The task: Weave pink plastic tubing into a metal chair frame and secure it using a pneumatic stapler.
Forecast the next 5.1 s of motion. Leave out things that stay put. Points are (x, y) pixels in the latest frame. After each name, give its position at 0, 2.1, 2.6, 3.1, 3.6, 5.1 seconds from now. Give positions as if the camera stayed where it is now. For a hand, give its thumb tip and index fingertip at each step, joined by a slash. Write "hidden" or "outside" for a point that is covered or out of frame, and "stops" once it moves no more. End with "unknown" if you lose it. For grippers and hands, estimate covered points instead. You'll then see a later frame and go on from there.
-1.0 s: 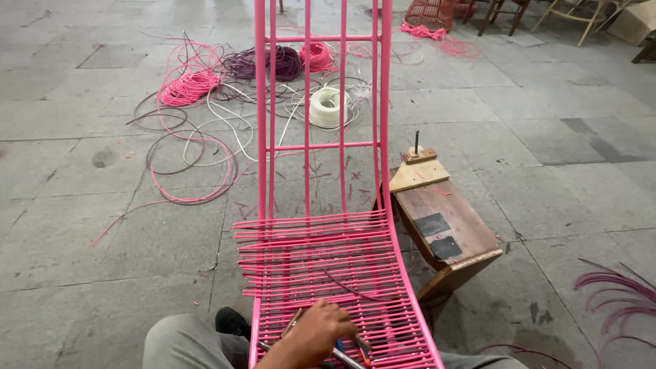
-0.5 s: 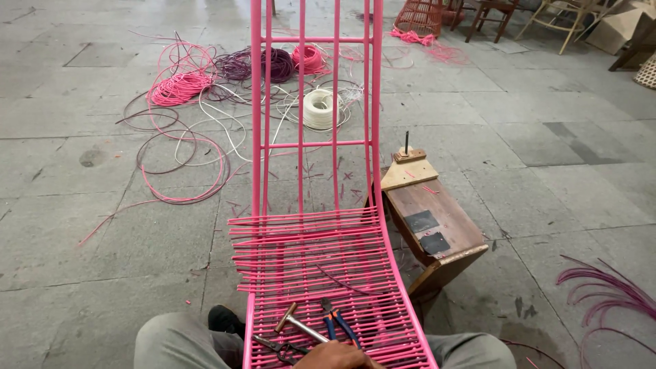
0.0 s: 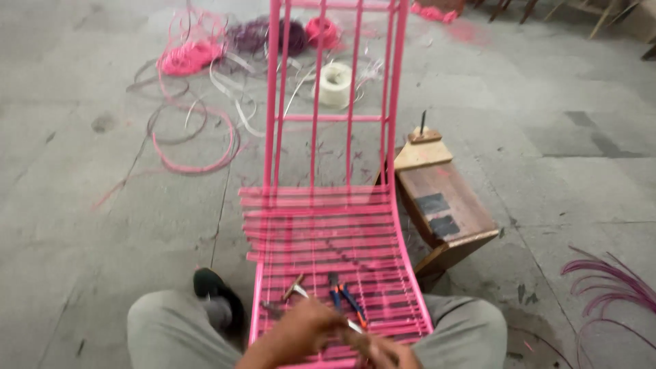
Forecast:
pink woven metal chair: (322, 200) (316, 223) (311, 223) (316, 222) (329, 213) (329, 211)
wooden-handled knife: (359, 332) (445, 257) (442, 258) (443, 259) (451, 254) (459, 246)
left hand: (332, 327)/(342, 315) (231, 327)/(231, 355) (231, 323)/(233, 346) (238, 326)/(239, 351) (249, 308)/(252, 333) (252, 310)/(252, 333)
right hand: (377, 340)/(361, 342) (439, 261)/(446, 247) (435, 265)/(444, 249) (439, 264)/(447, 246) (448, 256)/(453, 248) (451, 258)/(461, 241)

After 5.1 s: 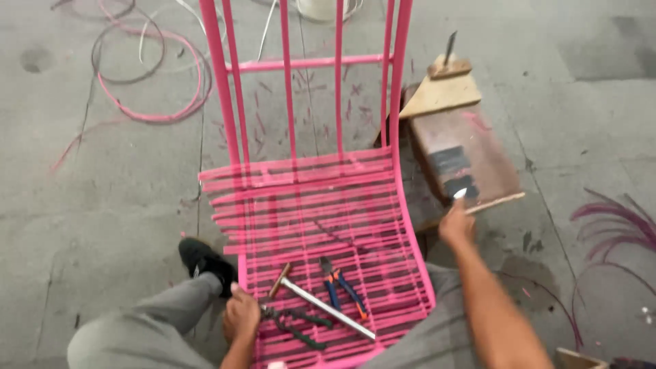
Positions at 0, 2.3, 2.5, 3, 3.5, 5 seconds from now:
pink woven metal chair: (313, 179) (284, 221) stops
wooden-handled knife: (458, 202) (380, 244) (373, 251) (387, 255) (383, 249) (349, 282)
left hand: (234, 283)/(238, 303) outside outside outside outside (197, 255)/(195, 272)
right hand: (448, 215)/(460, 197) (378, 256)/(378, 251) (374, 263)/(374, 256) (384, 267)/(386, 260) (385, 264)/(385, 258) (350, 288)/(347, 291)

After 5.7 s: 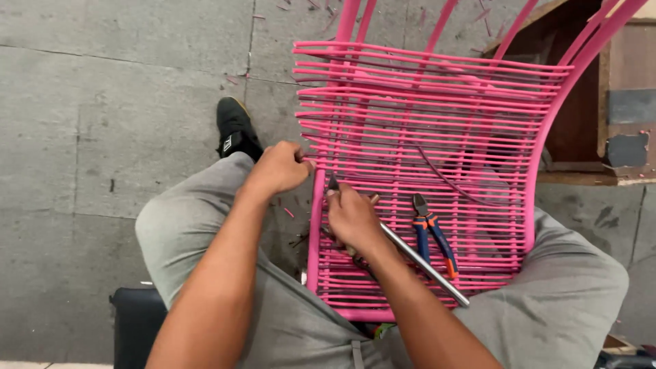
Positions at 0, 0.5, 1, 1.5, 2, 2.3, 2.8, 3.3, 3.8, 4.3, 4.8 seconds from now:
pink woven metal chair: (430, 133) (419, 128) (416, 129) (412, 127) (406, 122) (405, 119) (405, 117) (402, 118) (402, 119) (399, 124) (399, 119)
wooden-handled knife: (336, 197) (327, 189) (327, 188) (326, 189) (328, 189) (330, 187) (325, 181) (324, 183) (323, 183) stops
left hand: (315, 165)/(302, 162) (312, 170)/(307, 173) (313, 170)/(310, 175) (311, 170)/(311, 172) (314, 171)/(313, 177) (316, 171)/(314, 177) (314, 169)/(314, 176) (314, 172)/(311, 179) (315, 171)/(308, 179) (313, 176)/(306, 185) (311, 174)/(304, 178)
right hand: (329, 189)/(330, 199) (322, 188)/(329, 193) (322, 192)/(330, 194) (321, 193)/(329, 197) (325, 194)/(331, 195) (326, 191)/(331, 196) (322, 185)/(329, 191) (319, 188)/(328, 193) (319, 194)/(328, 195) (312, 205)/(328, 199) (314, 203)/(327, 204)

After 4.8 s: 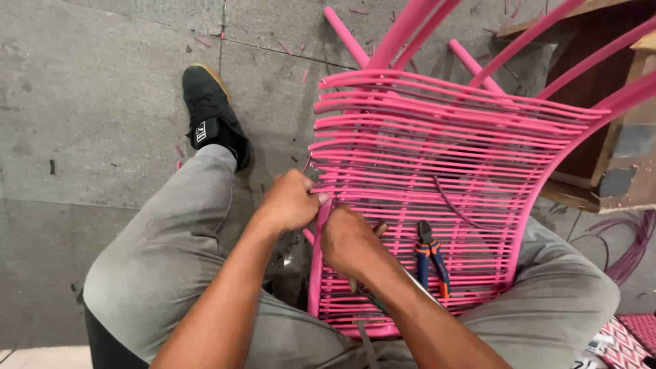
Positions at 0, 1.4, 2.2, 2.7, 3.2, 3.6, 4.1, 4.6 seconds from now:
pink woven metal chair: (441, 154) (451, 154) (461, 165) (454, 137) (435, 127) (435, 134) (444, 144) (448, 139)
wooden-handled knife: (334, 210) (393, 295) (419, 360) (483, 220) (481, 213) stops
small metal-handled hammer: (412, 279) (412, 279) (412, 279) (412, 279) (425, 261) (420, 289) (398, 261) (411, 293)
left hand: (326, 198)/(314, 199) (328, 204)/(324, 182) (334, 187)/(322, 178) (331, 187)/(321, 185) (322, 193)/(317, 197) (310, 181)/(316, 176) (325, 176)/(339, 171) (312, 173)/(338, 171)
right hand: (329, 235)/(342, 234) (381, 309)/(390, 291) (435, 368)/(428, 350) (490, 247)/(484, 241) (415, 263)/(422, 259) (420, 286)/(430, 269) (397, 265)/(395, 233) (404, 288)/(412, 271)

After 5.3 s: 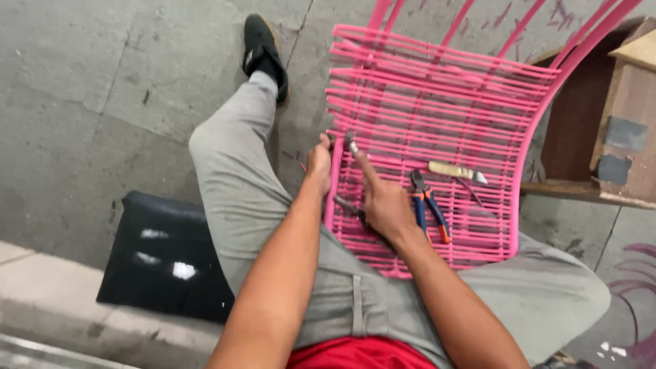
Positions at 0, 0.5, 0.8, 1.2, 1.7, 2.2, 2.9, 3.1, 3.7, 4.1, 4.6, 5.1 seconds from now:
wooden-handled knife: (456, 171) (456, 171) (456, 171) (456, 171) (453, 171) (469, 169) (367, 159) (365, 153) (355, 151) (352, 149) (348, 149) (345, 148)
small metal-handled hammer: (369, 174) (373, 168) (371, 175) (369, 224) (390, 226) stops
left hand: (322, 136)/(343, 144) (321, 137)/(340, 143) (329, 143)/(340, 140) (342, 143)/(338, 146) (334, 132)/(343, 141) (332, 124)/(341, 135) (337, 121)/(339, 134) (336, 124)/(338, 134) (335, 124)/(339, 138) (332, 125)/(338, 137) stops
right hand: (368, 183)/(361, 152) (370, 177)/(367, 145) (375, 187)/(375, 157) (382, 227)/(390, 229) (444, 175)/(449, 162) (461, 174)/(463, 173) (363, 168)/(363, 173) (365, 155)/(364, 154) (353, 164)/(362, 160) (350, 169)/(359, 159) (344, 167)/(355, 161) (341, 168)/(353, 160)

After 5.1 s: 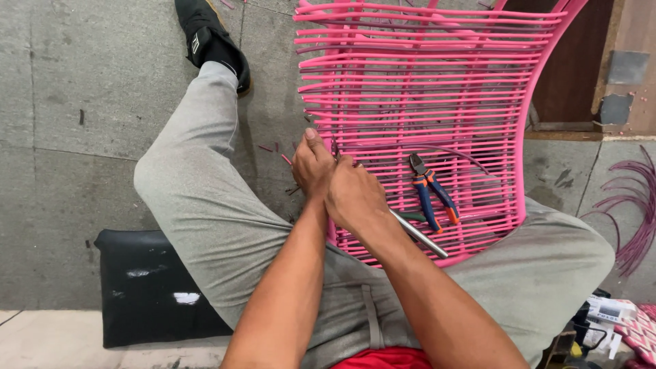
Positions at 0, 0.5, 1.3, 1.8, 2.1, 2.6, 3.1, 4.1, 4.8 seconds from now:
pink woven metal chair: (426, 97) (422, 95) (408, 86) (406, 84) (407, 84) (421, 89) (433, 100) (445, 97) (448, 99)
wooden-handled knife: (336, 154) (328, 144) (316, 136) (312, 131) (314, 133) (312, 135) (469, 154) (495, 184) (495, 184)
small metal-handled hammer: (402, 222) (402, 222) (402, 222) (402, 222) (402, 222) (402, 222) (402, 222) (374, 173) (369, 166)
left hand: (310, 128)/(320, 135) (307, 127)/(318, 137) (294, 128)/(308, 142) (294, 127)/(308, 142) (293, 124)/(307, 137) (288, 131)/(306, 144) (336, 134)/(323, 135) (320, 127)/(330, 138) (321, 122)/(329, 134)
right hand: (336, 185)/(347, 168) (327, 181)/(334, 177) (324, 179)/(336, 187) (313, 176)/(333, 185) (320, 178)/(333, 190) (326, 174)/(335, 188) (465, 165)/(467, 149) (382, 186)/(380, 154) (373, 178)/(366, 145)

